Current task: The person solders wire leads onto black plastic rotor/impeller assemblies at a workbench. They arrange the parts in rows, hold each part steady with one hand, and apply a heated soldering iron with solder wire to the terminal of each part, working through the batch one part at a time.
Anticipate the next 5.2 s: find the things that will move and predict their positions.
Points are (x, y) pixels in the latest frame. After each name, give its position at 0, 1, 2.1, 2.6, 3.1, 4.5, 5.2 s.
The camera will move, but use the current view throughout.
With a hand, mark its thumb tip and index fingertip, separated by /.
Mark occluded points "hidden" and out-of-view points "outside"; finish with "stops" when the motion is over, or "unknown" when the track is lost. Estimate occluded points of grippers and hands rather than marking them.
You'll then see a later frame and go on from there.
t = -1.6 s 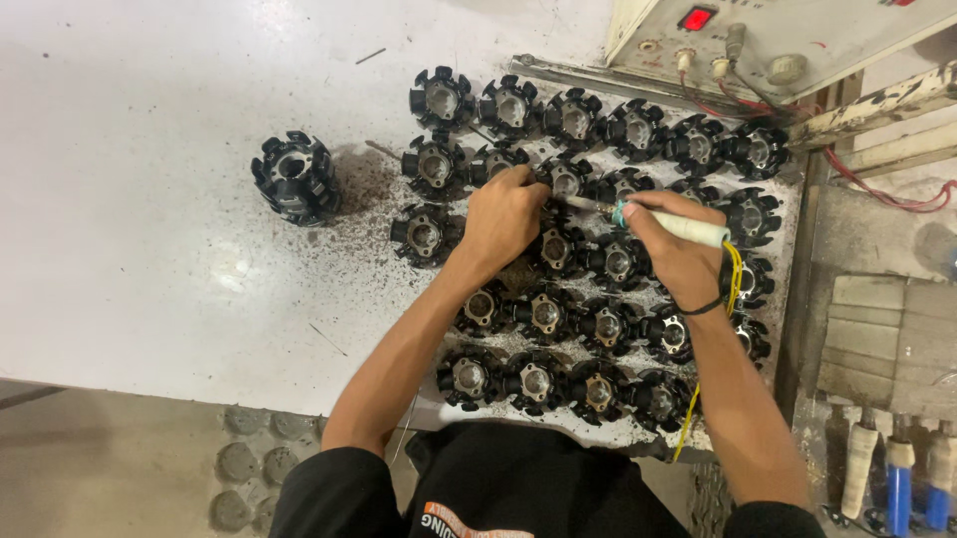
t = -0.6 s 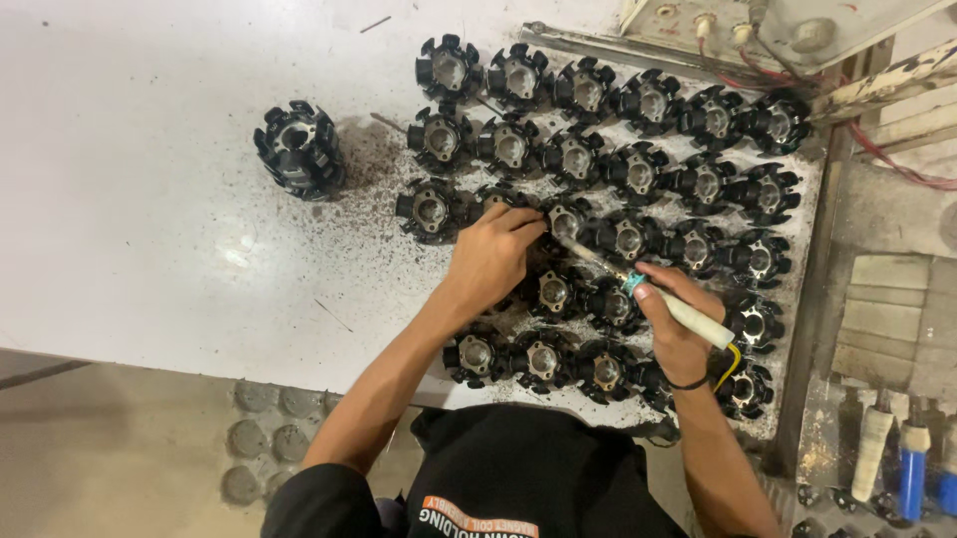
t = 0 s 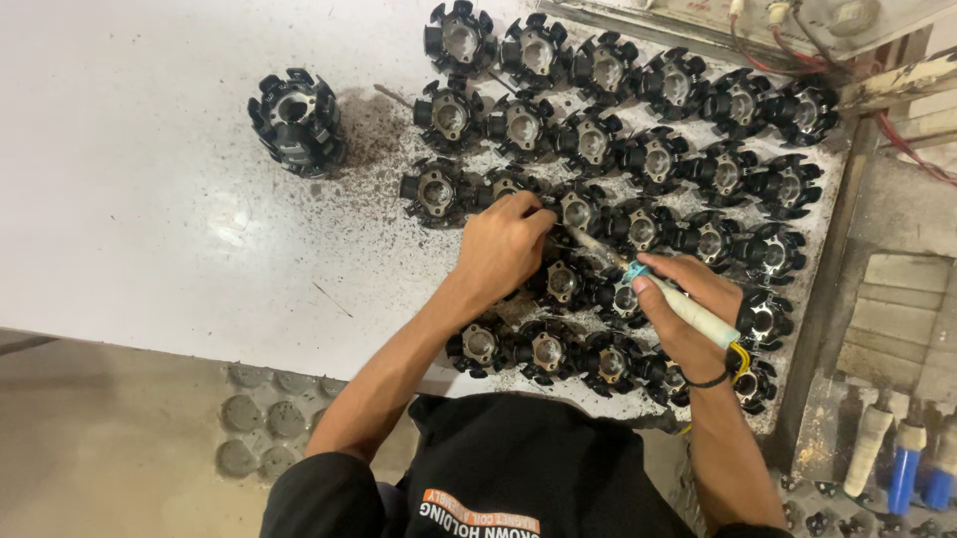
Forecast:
soldering iron with teal collar and yellow cord: (652, 284) (653, 339) (629, 365) (672, 289) (665, 263) (621, 453) (676, 410)
thin solder wire: hidden hidden hidden hidden hidden (413, 392) (503, 373)
left hand: (536, 231)/(547, 222) (515, 287)/(538, 274) (535, 307)/(542, 290) (535, 245)/(555, 223) (539, 244)/(552, 228) (516, 388)/(530, 367) (480, 373)/(492, 358)
right hand: (638, 278)/(644, 255) (645, 330)/(650, 306) (611, 347)/(622, 328) (666, 291)/(670, 266) (652, 266)/(652, 240) (613, 438)/(618, 419) (703, 434)/(679, 401)

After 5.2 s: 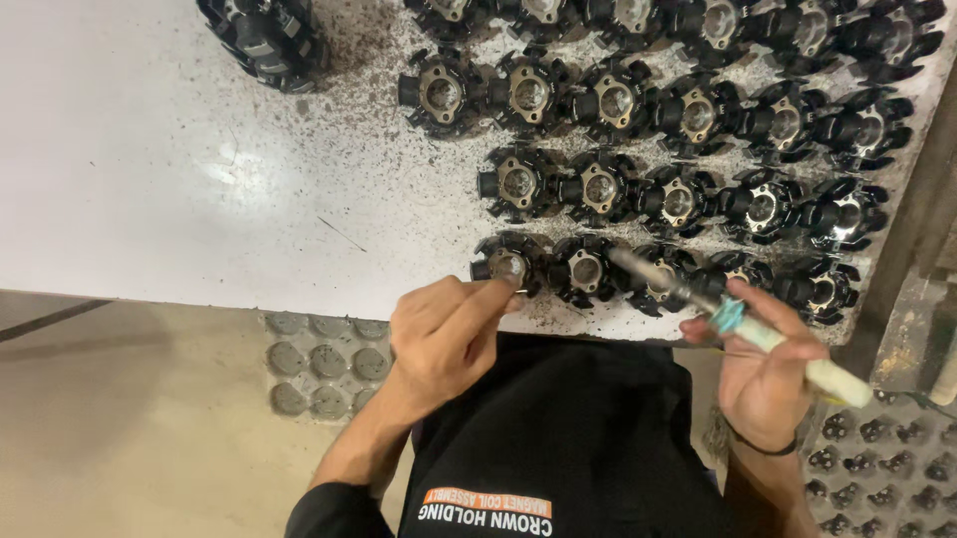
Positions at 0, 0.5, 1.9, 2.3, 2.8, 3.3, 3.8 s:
soldering iron with teal collar and yellow cord: (740, 323) (689, 231) (750, 214) (732, 213) (725, 219) (708, 230) (714, 245)
thin solder wire: (535, 296) (620, 272) (584, 303) (564, 310) (570, 312) (557, 319) (558, 321)
black rotor assembly with metal hub: (251, 15) (251, 15) (405, 181) (361, 228) (426, 263) stops
black rotor assembly with metal hub: (268, 54) (268, 54) (428, 185) (406, 178) (403, 179) (431, 182) (431, 182)
left hand: (508, 298)/(520, 280) (606, 276)/(604, 236) (434, 227)/(397, 201) (406, 256)/(370, 247) (421, 221)/(381, 183) (429, 154)/(413, 104) (437, 133)/(435, 115)
right hand: (775, 348)/(744, 313) (650, 260)/(684, 243) (697, 247)/(735, 225) (686, 245)/(721, 224) (679, 253)/(713, 229) (657, 270)/(697, 240) (652, 281)/(693, 253)

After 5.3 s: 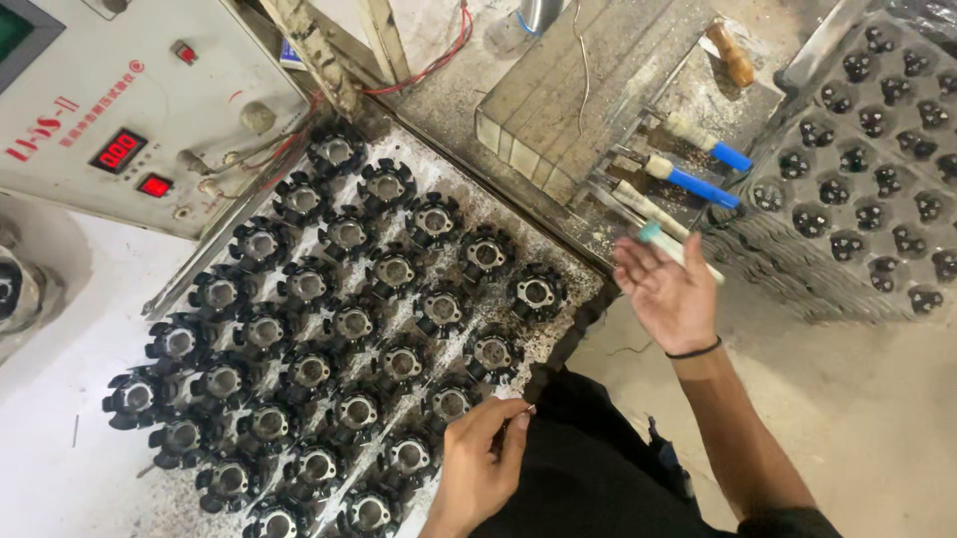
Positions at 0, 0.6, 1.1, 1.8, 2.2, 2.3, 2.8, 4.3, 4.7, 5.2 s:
soldering iron with teal collar and yellow cord: (658, 239) (627, 235) stops
soldering iron with cream wrapped handle and green cord: (637, 202) (639, 197) (545, 367) (469, 410) (485, 493) (477, 497) (453, 527) (372, 471) (365, 408) (329, 426)
thin solder wire: (529, 409) (520, 422) (551, 423) outside outside outside outside hidden (243, 472) hidden
left hand: (522, 417)/(524, 409) (510, 426)/(514, 418) (534, 426)/(539, 416) (409, 529)/(401, 514) outside outside outside outside/(304, 519) (241, 500)/(229, 479) (305, 454)/(291, 439)
right hand: (694, 245)/(642, 243) (658, 217)/(669, 199) (580, 375)/(566, 352) (496, 410)/(467, 390) (499, 495)/(481, 470) (488, 498)/(472, 474) (461, 527)/(444, 505) (377, 471)/(368, 449) (371, 408)/(371, 389) (329, 425)/(327, 408)

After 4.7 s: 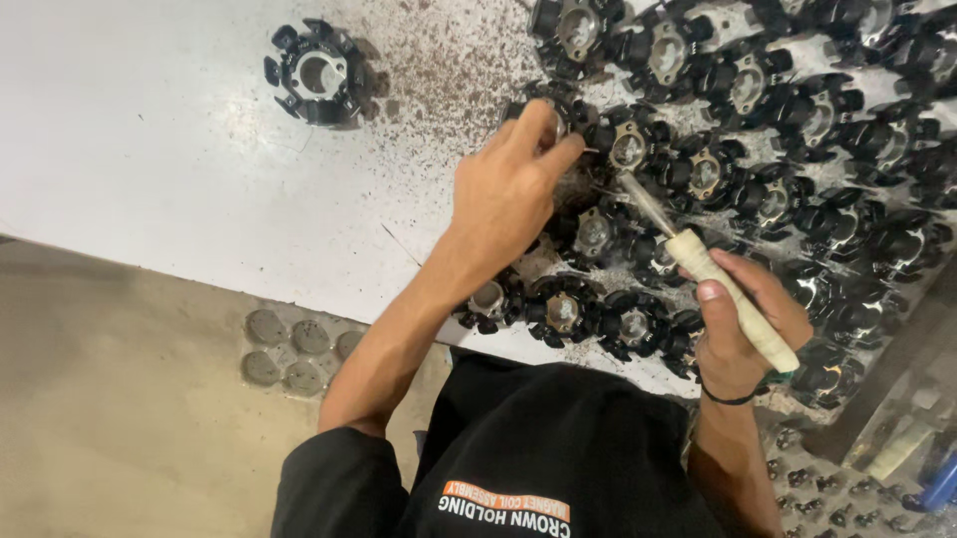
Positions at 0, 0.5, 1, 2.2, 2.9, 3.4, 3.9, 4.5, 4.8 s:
soldering iron with cream wrapped handle and green cord: (706, 271) (707, 256) (760, 201) (755, 150) (808, 76) (798, 45) outside outside outside
thin solder wire: (592, 151) hidden hidden (434, 292) (466, 203) (428, 273) (432, 284) (436, 298) (435, 305)
left hand: (544, 157)/(578, 136) (574, 187)/(594, 166) (602, 83)/(634, 76) (598, 88)/(613, 68) outside outside outside outside outside
right hand: (712, 280)/(718, 262) (701, 250)/(712, 233) (775, 209)/(771, 186) (752, 141)/(758, 117) (812, 83)/(811, 56) (797, 49)/(800, 20) outside outside outside

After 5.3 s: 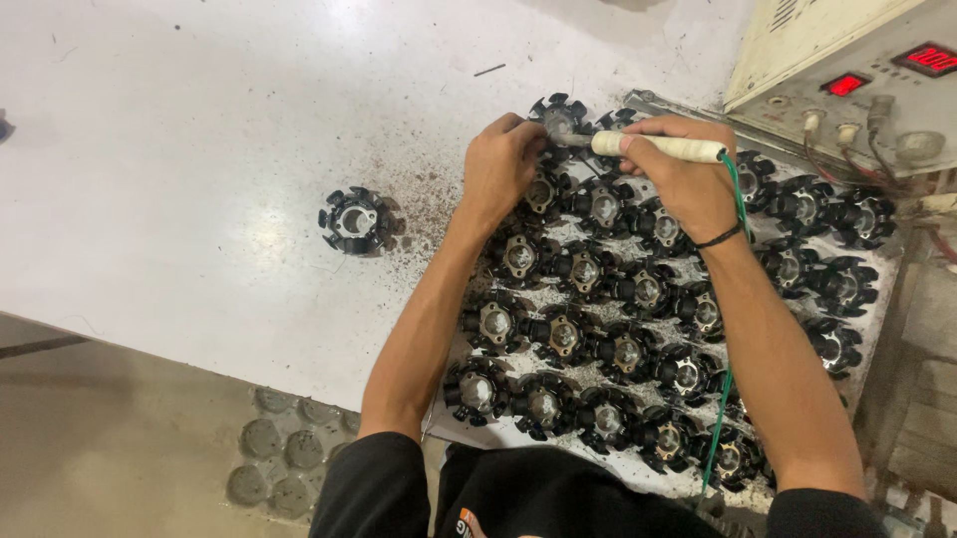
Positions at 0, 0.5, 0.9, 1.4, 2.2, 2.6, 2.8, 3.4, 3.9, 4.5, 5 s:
soldering iron with cream wrapped handle and green cord: (639, 146) (628, 241) (635, 181) (635, 176) (626, 240) (618, 235) (614, 222) (607, 224) (615, 308) (596, 311) (599, 304)
thin solder wire: (432, 407) (407, 443) hidden hidden hidden hidden hidden hidden hidden hidden hidden
left hand: (537, 142)/(543, 132) (501, 196)/(516, 179) (518, 148)/(532, 133) (525, 141)/(537, 129) (495, 200)/(514, 183) (503, 207)/(518, 198) (502, 207)/(521, 195) (506, 189)/(507, 180) (476, 267)/(494, 250) (482, 282)/(498, 263) (485, 272)/(487, 260)
right hand: (629, 144)/(626, 133) (630, 244)/(629, 223) (636, 192)/(636, 168) (635, 183)/(634, 161) (631, 245)/(628, 226) (621, 235)/(615, 221) (612, 226)/(610, 212) (604, 223)/(606, 211) (619, 314)/(617, 293) (593, 312)/(595, 293) (600, 308)/(598, 290)

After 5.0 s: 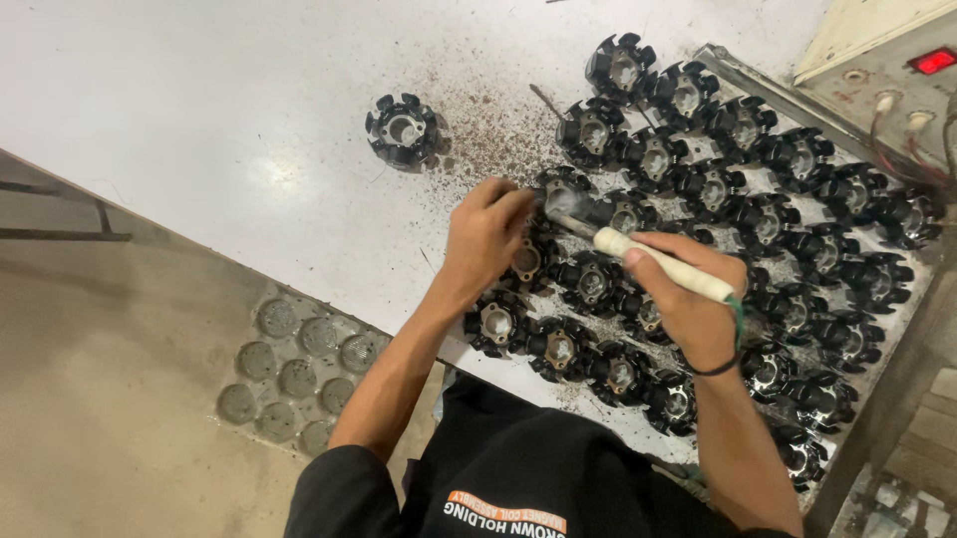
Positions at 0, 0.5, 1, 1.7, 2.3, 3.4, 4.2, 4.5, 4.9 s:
soldering iron with cream wrapped handle and green cord: (639, 256) (604, 351) (608, 346) (602, 382) (569, 424) (581, 406) (557, 397) stops
thin solder wire: hidden (381, 374) (381, 375) (373, 386) (360, 402) (451, 342) hidden hidden hidden
left hand: (524, 211)/(527, 198) (481, 291)/(500, 271) (502, 295)/(511, 281) (459, 338)/(475, 325) (456, 353)/(469, 341) (428, 355)/(448, 339) (459, 353)/(466, 336) stops
right hand: (639, 259)/(640, 241) (616, 369)/(621, 343) (608, 355)/(609, 327) (616, 390)/(610, 365) (572, 432)/(571, 404) (586, 417)/(583, 387) (562, 407)/(559, 386) stops

